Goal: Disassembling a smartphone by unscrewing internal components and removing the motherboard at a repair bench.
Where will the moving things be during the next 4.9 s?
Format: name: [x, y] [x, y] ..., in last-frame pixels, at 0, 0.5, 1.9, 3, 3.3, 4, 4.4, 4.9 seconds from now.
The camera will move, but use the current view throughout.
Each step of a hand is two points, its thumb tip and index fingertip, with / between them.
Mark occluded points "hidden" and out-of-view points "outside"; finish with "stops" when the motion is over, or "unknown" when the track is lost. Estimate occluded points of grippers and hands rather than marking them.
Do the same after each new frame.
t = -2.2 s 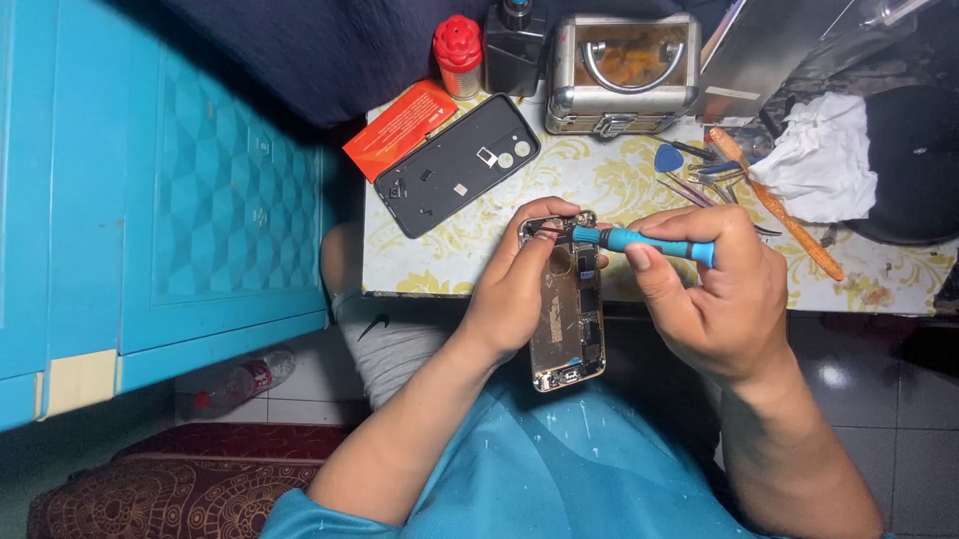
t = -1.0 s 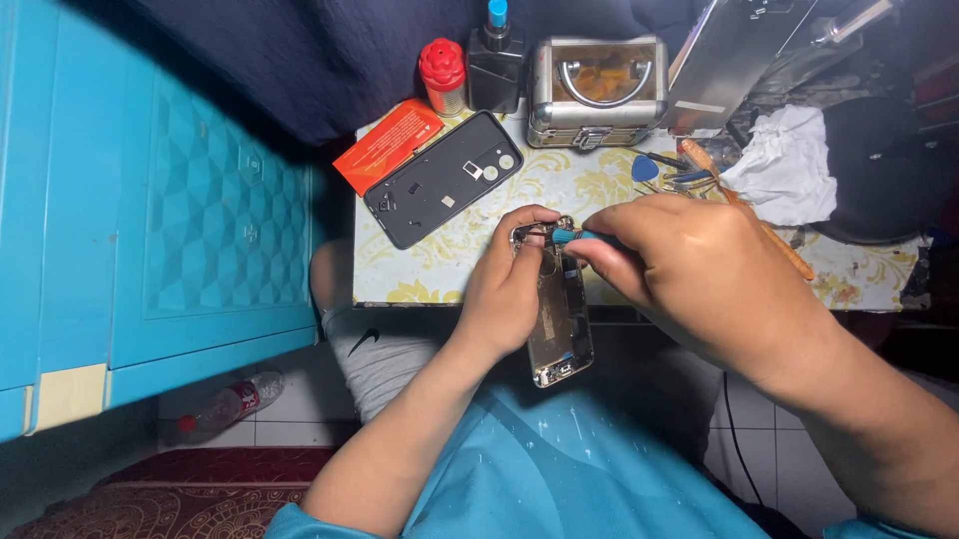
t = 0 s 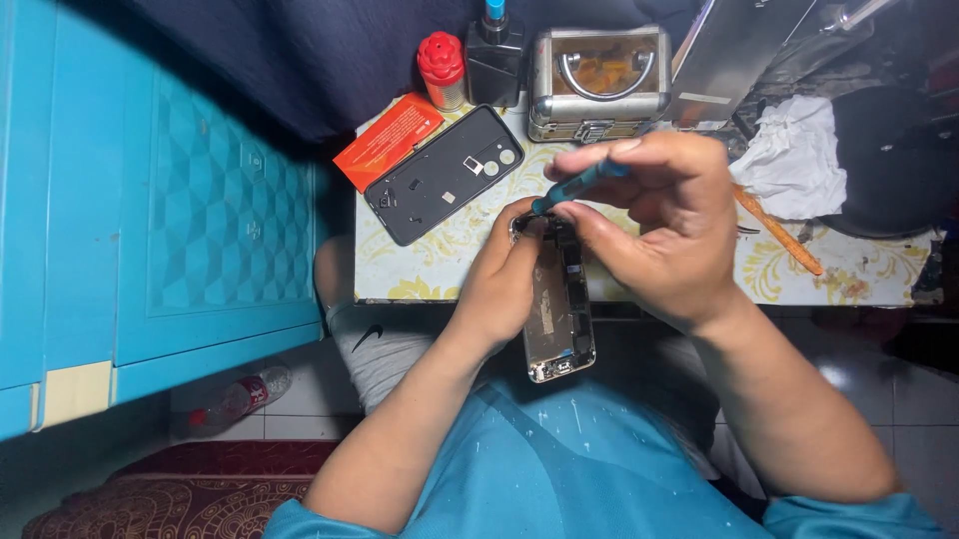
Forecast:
opened smartphone chassis: [554, 299] [554, 295] [530, 263] stops
blue precision screwdriver: [572, 187] [573, 178] [680, 141] [651, 163] [656, 165] [623, 265] [614, 266] [613, 269]
left hand: [530, 224]/[546, 205] [532, 217]/[542, 199] [561, 221]/[544, 176] [505, 196]/[505, 189] [434, 162]/[437, 156] [565, 284]/[553, 227] [566, 284]/[554, 220] [570, 283]/[556, 203]
right hand: [571, 214]/[628, 158] [571, 189]/[624, 156] [686, 141]/[773, 95] [654, 165]/[730, 121] [658, 167]/[734, 127] [619, 256]/[583, 225] [609, 258]/[570, 211] [614, 262]/[579, 222]

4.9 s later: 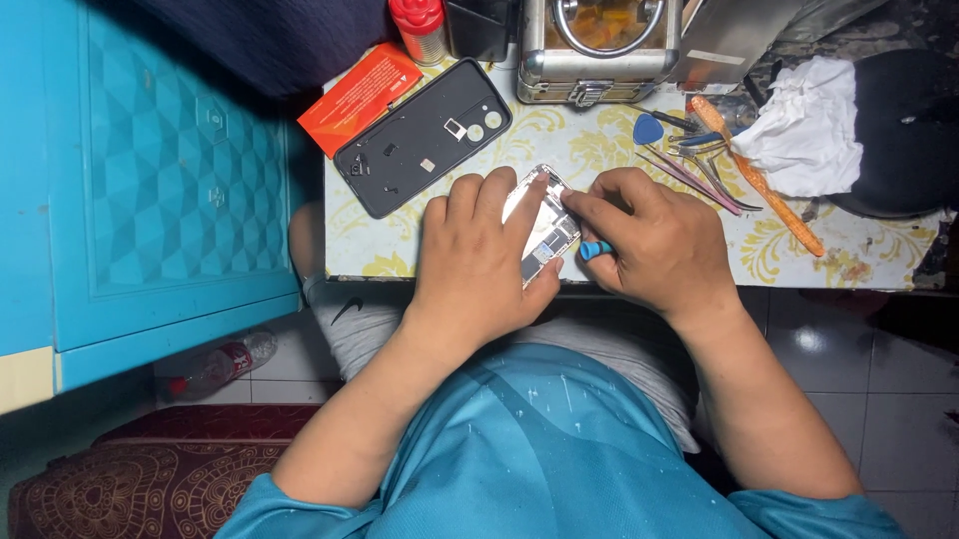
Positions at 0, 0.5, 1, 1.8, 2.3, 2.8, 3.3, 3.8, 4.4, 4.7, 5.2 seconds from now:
blue precision screwdriver: [604, 249] [602, 247] [604, 245] [719, 240] [724, 179] [715, 121] [718, 158] [713, 176] [697, 167] [693, 152] [699, 160]
left hand: [557, 264]/[544, 176] [554, 265]/[550, 183] [556, 266]/[551, 177] [504, 190]/[473, 114] [479, 153]/[444, 93] [473, 106]/[468, 103] [566, 179]/[562, 178] [561, 189]/[554, 181] [562, 189]/[548, 175] [557, 186]/[547, 167] [554, 187]/[555, 178]
right hand: [605, 241]/[569, 197] [600, 240]/[558, 193] [603, 236]/[567, 189] [806, 253]/[712, 183] [692, 174]/[702, 154] [697, 124]/[809, 57] [691, 156]/[865, 139] [673, 178]/[851, 158] [659, 170]/[828, 151] [666, 149]/[819, 131] [668, 161]/[824, 139]

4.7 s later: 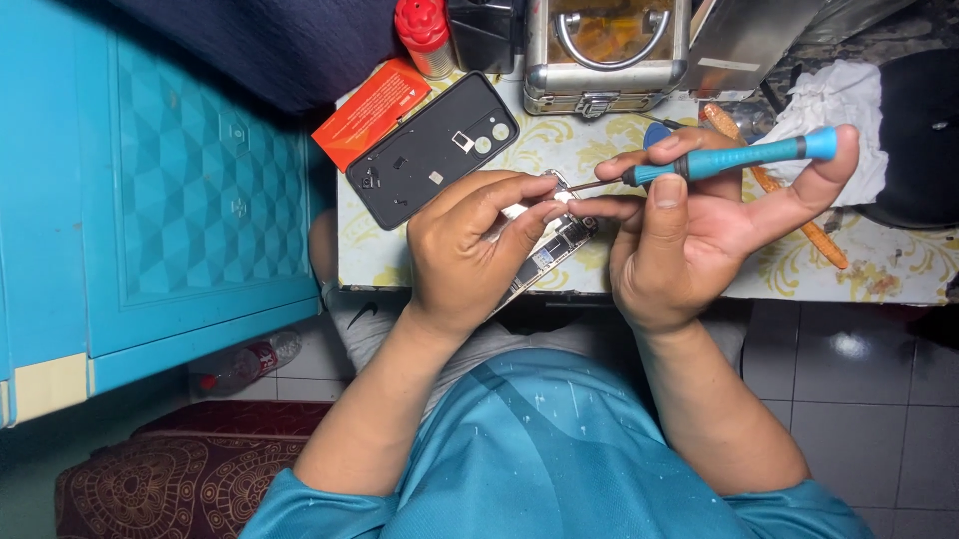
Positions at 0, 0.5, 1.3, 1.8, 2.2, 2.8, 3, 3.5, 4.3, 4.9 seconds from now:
blue precision screwdriver: [701, 165] [706, 174] [725, 206] [719, 203] [705, 177] [609, 138] [603, 141] [596, 141] [572, 154] [579, 136]
left hand: [558, 202]/[547, 184] [554, 204]/[556, 194] [557, 226]/[558, 216] [559, 223]/[555, 210] [575, 252]/[537, 206] [576, 263]/[551, 184] [573, 262]/[547, 183] [572, 256]/[546, 180] [568, 258]/[545, 196] [569, 256]/[545, 196]
right hand: [672, 163]/[835, 143] [673, 176]/[840, 152] [684, 197]/[860, 176] [670, 196]/[844, 176] [672, 180]/[841, 159] [599, 150]/[664, 105] [597, 152]/[656, 109] [593, 151]/[642, 113] [591, 143]/[631, 120] [577, 124]/[627, 98]

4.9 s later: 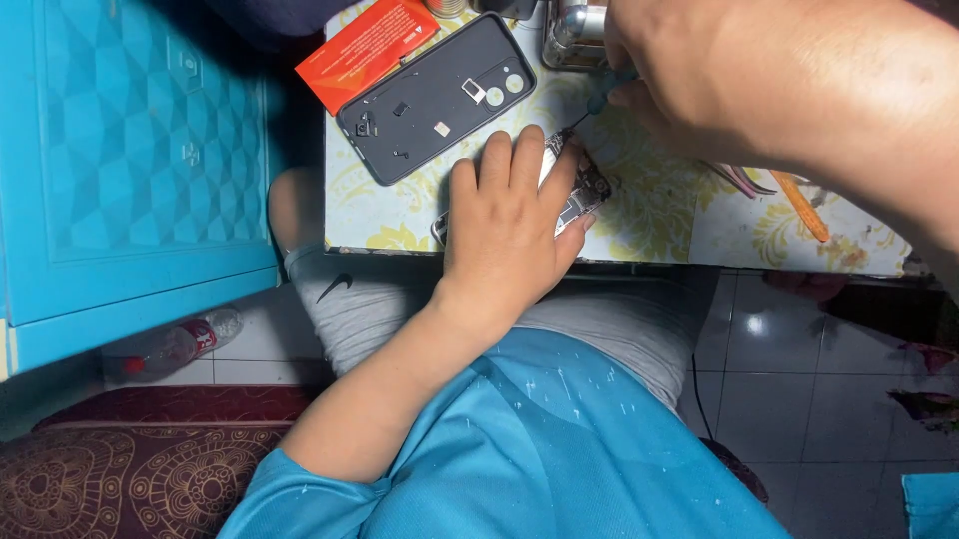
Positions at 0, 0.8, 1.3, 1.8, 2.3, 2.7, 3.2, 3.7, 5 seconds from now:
opened smartphone chassis: [533, 205] [533, 205] [533, 205] [533, 205] [533, 205] [539, 206] [541, 211] [545, 208] [573, 208]
blue precision screwdriver: [614, 88] [642, 92] [800, 141] [727, 143] [665, 190] [616, 195] [585, 192] [619, 193] [715, 131]
left hand: [584, 219]/[568, 153] [588, 220]/[572, 141] [587, 216]/[583, 147] [591, 219]/[566, 140] [593, 228]/[575, 138] [573, 257]/[547, 211] [561, 256]/[548, 202] [573, 246]/[558, 189] [520, 144]/[468, 74]
right hand: [616, 74]/[669, 49] [672, 86]/[686, 62] [852, 122]/[828, 118] [733, 145]/[686, 132] [628, 180]/[620, 168] [620, 200]/[591, 154] [590, 203]/[579, 150] [624, 199]/[603, 141] [679, 143]/[798, 91]

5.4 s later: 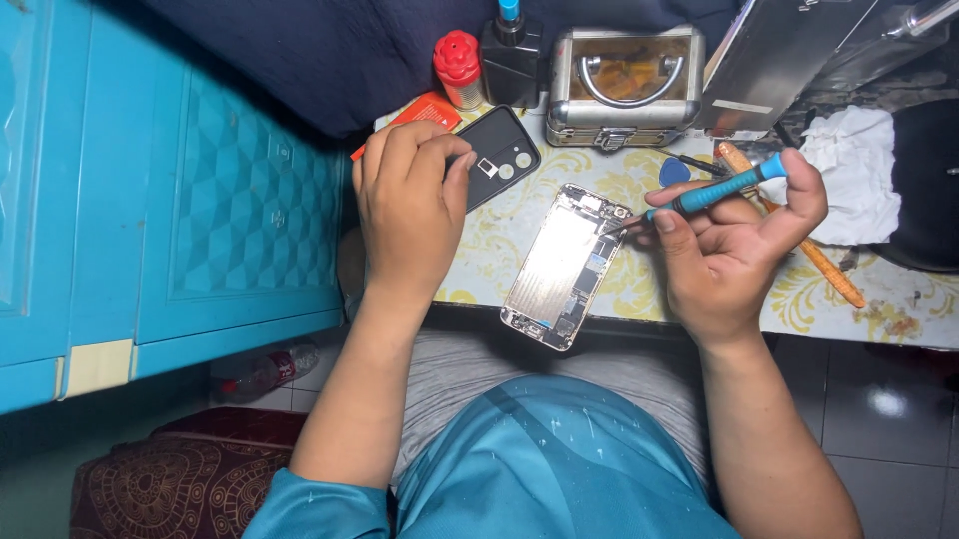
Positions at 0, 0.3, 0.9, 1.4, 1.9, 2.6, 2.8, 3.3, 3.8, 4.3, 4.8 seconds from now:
blue precision screwdriver: [697, 199] [727, 189] [678, 227] [679, 230] [670, 230] [670, 228] [700, 203] [672, 182] [668, 186] [683, 182] [631, 173]
left hand: [468, 154]/[465, 150] [536, 198]/[529, 194] [569, 222]/[556, 222] [565, 218]/[556, 222] [564, 221]/[556, 222] [575, 231]/[547, 208] [607, 288]/[546, 228] [590, 309]/[564, 199] [592, 311]/[570, 202] [578, 286]/[577, 213] [620, 301]/[570, 212]
right hand: [668, 208]/[774, 165] [692, 189]/[832, 164] [642, 223]/[772, 219] [645, 225]/[771, 222] [632, 229]/[757, 229] [638, 222]/[760, 227] [666, 199]/[796, 190] [647, 188]/[741, 154] [645, 193]/[732, 160] [662, 188]/[762, 157] [613, 184]/[675, 143]

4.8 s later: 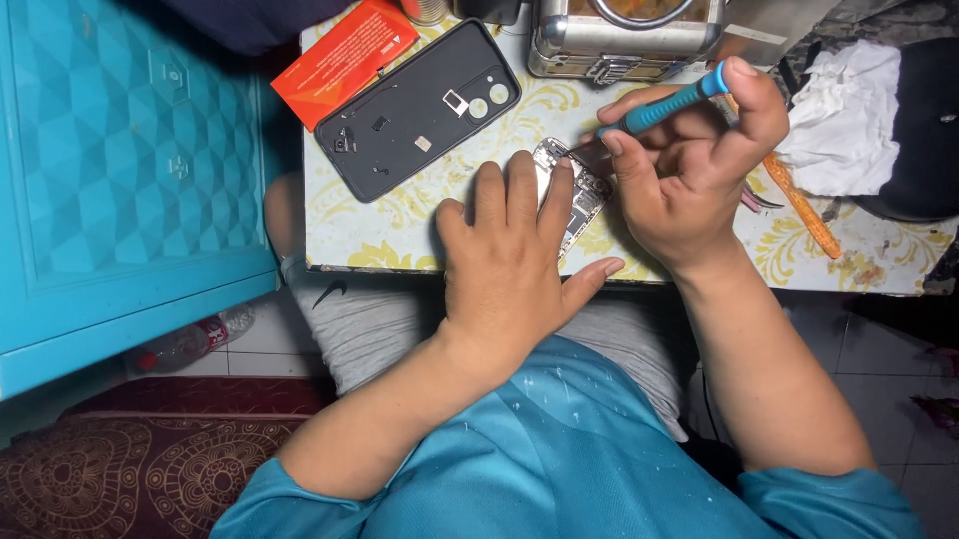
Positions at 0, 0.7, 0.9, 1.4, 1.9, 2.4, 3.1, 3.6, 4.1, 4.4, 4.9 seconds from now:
opened smartphone chassis: [547, 225] [547, 225] [547, 225] [547, 225] [547, 225] [547, 225] [547, 225] [565, 215] [610, 280] [607, 284] [606, 294]
blue precision screwdriver: [647, 117] [632, 121] [628, 126] [631, 129] [593, 135] [590, 142] [840, 151] [705, 202] [740, 224] [734, 218] [729, 210]
left hand: [612, 264]/[560, 163] [606, 263]/[560, 161] [605, 262]/[562, 164] [607, 264]/[556, 182] [600, 262]/[548, 192] [595, 267]/[547, 193] [594, 264]/[556, 176] [615, 246]/[586, 173] [604, 236]/[625, 206] [576, 225]/[597, 219] [576, 225]/[597, 222]
right hand: [618, 130]/[717, 80] [600, 135]/[695, 83] [595, 141]/[688, 93] [571, 136]/[635, 104] [585, 142]/[676, 102] [698, 102]/[689, 122] [829, 160]/[872, 137] [643, 193]/[690, 214] [674, 202]/[715, 236] [672, 195]/[710, 227] [673, 192]/[703, 222]

